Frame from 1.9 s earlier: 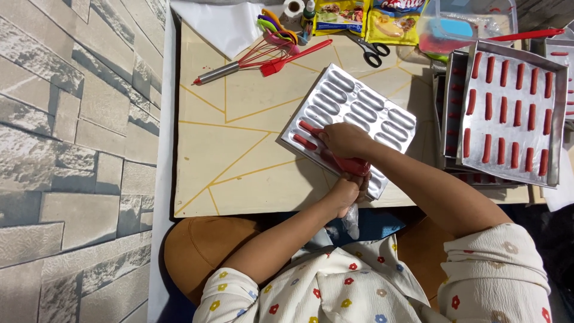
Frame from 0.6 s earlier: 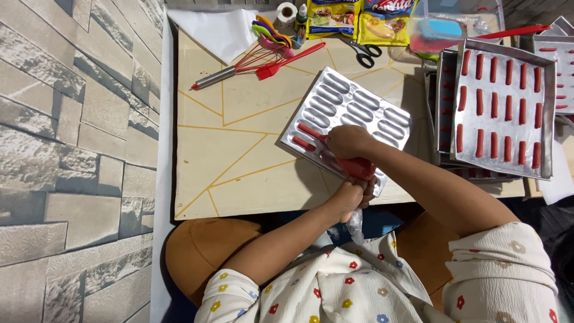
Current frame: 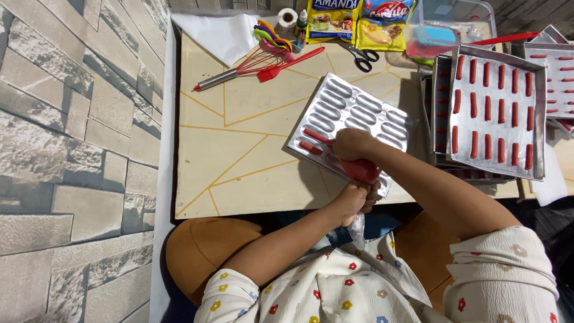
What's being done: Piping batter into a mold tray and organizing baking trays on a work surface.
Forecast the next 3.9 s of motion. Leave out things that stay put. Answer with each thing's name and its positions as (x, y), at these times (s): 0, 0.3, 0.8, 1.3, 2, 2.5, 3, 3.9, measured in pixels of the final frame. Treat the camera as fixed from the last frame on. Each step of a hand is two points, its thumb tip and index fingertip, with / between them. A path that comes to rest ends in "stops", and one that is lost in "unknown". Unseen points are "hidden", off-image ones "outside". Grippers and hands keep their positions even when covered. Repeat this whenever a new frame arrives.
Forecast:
piping bag of red batter: (359, 169) (361, 170) (373, 184) (373, 192) (368, 185) (350, 163) (355, 170) (359, 185)
silver mold tray with oval cavities: (349, 134) (349, 134) (349, 134) (349, 134) (349, 134) (332, 125) (337, 123) (337, 123)
left hand: (371, 193)/(377, 190) (373, 192)/(380, 192) (378, 204)/(379, 218) (367, 214)/(367, 228) (362, 209)/(355, 219) (340, 186)/(345, 191) (350, 192)/(343, 207) (362, 203)/(362, 219)
right hand: (337, 144)/(343, 150) (340, 145)/(345, 150) (355, 156)/(358, 155) (361, 163)/(368, 147) (363, 155)/(371, 147) (347, 136)/(348, 133) (341, 156)/(347, 146) (340, 152)/(343, 159)

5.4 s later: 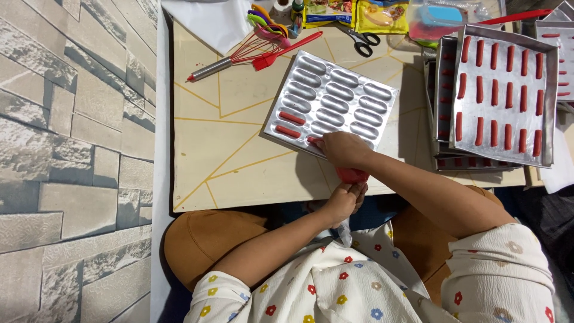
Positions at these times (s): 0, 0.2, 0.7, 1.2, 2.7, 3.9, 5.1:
piping bag of red batter: (351, 173) (353, 173) (357, 176) (360, 178) (369, 175) (374, 179) (367, 175)
left hand: (365, 184)/(367, 191) (363, 182)/(366, 193) (367, 185)/(370, 197) (371, 186)/(374, 200) (374, 192)/(379, 202) (385, 199)/(384, 216) (374, 195)/(377, 208)
right hand: (319, 142)/(329, 149) (321, 143)/(330, 150) (328, 145)/(335, 152) (334, 146)/(340, 153) (348, 148)/(348, 152) (354, 149)/(357, 153) (346, 146)/(345, 153)

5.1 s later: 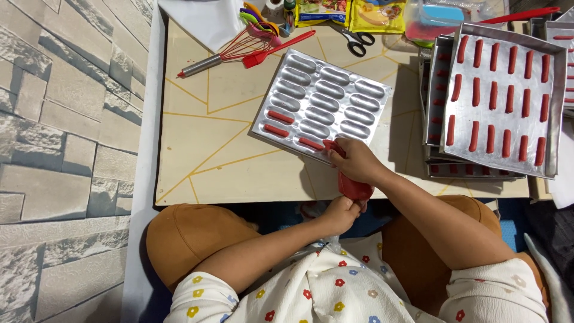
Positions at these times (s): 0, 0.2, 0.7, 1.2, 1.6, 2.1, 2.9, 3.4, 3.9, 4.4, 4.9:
piping bag of red batter: (352, 182) (353, 183) (350, 176) (349, 160) (350, 158) (346, 151) (356, 153) (341, 153) (343, 159) (347, 169) (346, 160)
left hand: (360, 202)/(362, 215) (360, 203)/(360, 216) (354, 191)/(353, 208) (340, 182)/(342, 192) (342, 180)/(343, 194) (341, 180)/(338, 189) (352, 174)/(343, 186) (337, 177)/(334, 194) (338, 180)/(335, 197) (341, 189)/(335, 205) (336, 185)/(339, 181)
right hand: (331, 152)/(331, 159) (331, 152)/(331, 159) (340, 141)/(337, 146) (353, 128)/(346, 133) (342, 139)/(346, 126) (331, 141)/(338, 129) (348, 145)/(344, 116) (328, 143)/(330, 141) (330, 140)/(331, 142) (329, 136)/(336, 149) (339, 122)/(338, 146)

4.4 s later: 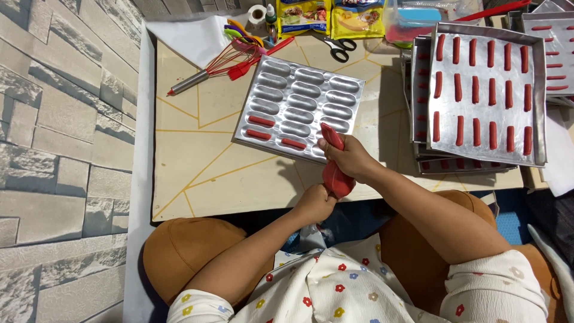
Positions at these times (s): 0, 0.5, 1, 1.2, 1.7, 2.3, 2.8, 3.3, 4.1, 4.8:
piping bag of red batter: (336, 172) (334, 164) (336, 157) (331, 151) (323, 156) (325, 168) (308, 151) (317, 141) (347, 177) (343, 178)
left hand: (333, 192)/(327, 209) (328, 189)/(330, 185) (323, 175)/(323, 190) (315, 165)/(316, 182) (301, 155)/(312, 153) (307, 162)/(317, 161) (284, 149)/(293, 139) (296, 154)/(297, 143) (354, 198)/(360, 210) (353, 195)/(359, 209)
right hand: (316, 142)/(324, 154) (323, 128)/(325, 151) (356, 96)/(337, 111) (387, 78)/(339, 94) (348, 127)/(341, 118) (359, 149)/(349, 133) (361, 126)/(360, 119) (336, 133)/(314, 120) (324, 137)/(321, 150) (315, 149)/(320, 154)

